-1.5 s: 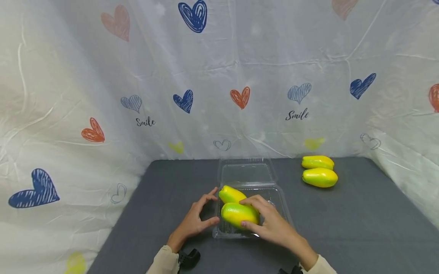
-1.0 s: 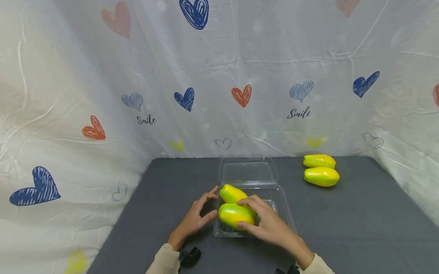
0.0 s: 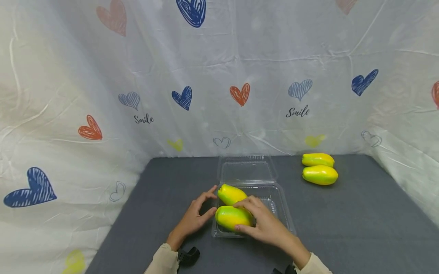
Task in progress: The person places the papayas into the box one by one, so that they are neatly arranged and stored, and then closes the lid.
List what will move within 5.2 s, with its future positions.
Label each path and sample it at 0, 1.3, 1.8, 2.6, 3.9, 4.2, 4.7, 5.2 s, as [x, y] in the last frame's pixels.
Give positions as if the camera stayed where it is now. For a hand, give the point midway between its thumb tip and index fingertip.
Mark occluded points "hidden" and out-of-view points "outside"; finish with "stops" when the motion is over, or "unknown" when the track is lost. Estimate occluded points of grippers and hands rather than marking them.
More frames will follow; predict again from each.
right hand: [231, 218] [233, 217] [236, 215] [243, 208] [252, 202] [254, 201] [258, 198] [265, 194]

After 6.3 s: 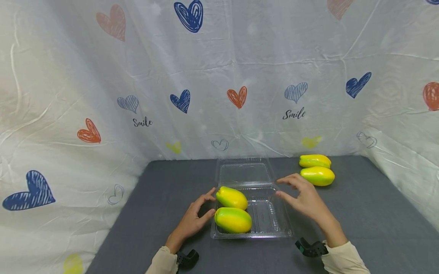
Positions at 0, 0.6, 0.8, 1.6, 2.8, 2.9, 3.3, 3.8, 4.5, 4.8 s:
right hand: [276, 189] [281, 187] [283, 186] [289, 185] [298, 183] [299, 183] [307, 182] [315, 179] [318, 177] [318, 176]

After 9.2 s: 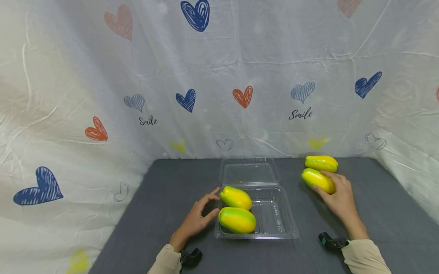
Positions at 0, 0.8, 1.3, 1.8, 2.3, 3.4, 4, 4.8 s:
yellow-green papaya: [319, 181] [317, 180] [316, 180] [315, 179] [312, 178] [307, 178] [303, 178] [298, 178]
right hand: [317, 181] [316, 180] [315, 179] [313, 179] [311, 179] [307, 179] [303, 179] [298, 180]

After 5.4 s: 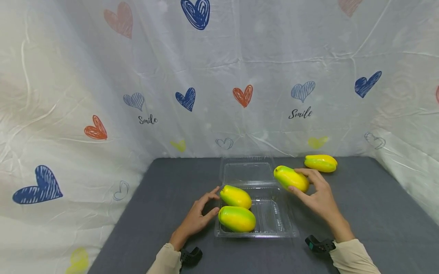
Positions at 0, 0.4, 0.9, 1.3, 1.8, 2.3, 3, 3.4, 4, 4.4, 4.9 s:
yellow-green papaya: [292, 179] [287, 181] [277, 183] [271, 187] [267, 191] [265, 194] [265, 195] stops
right hand: [292, 181] [287, 182] [278, 185] [272, 189] [267, 193] [263, 195] stops

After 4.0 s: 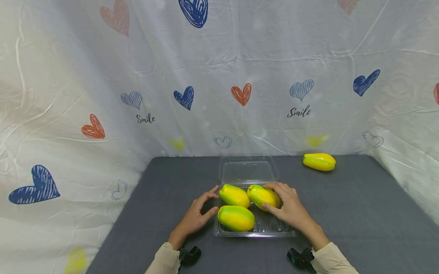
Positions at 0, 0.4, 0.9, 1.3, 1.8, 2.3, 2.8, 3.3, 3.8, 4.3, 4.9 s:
right hand: [260, 197] [261, 197] [262, 196] [263, 194] [265, 193] [269, 190] [278, 185] [286, 181] [294, 179] [298, 179] [302, 179]

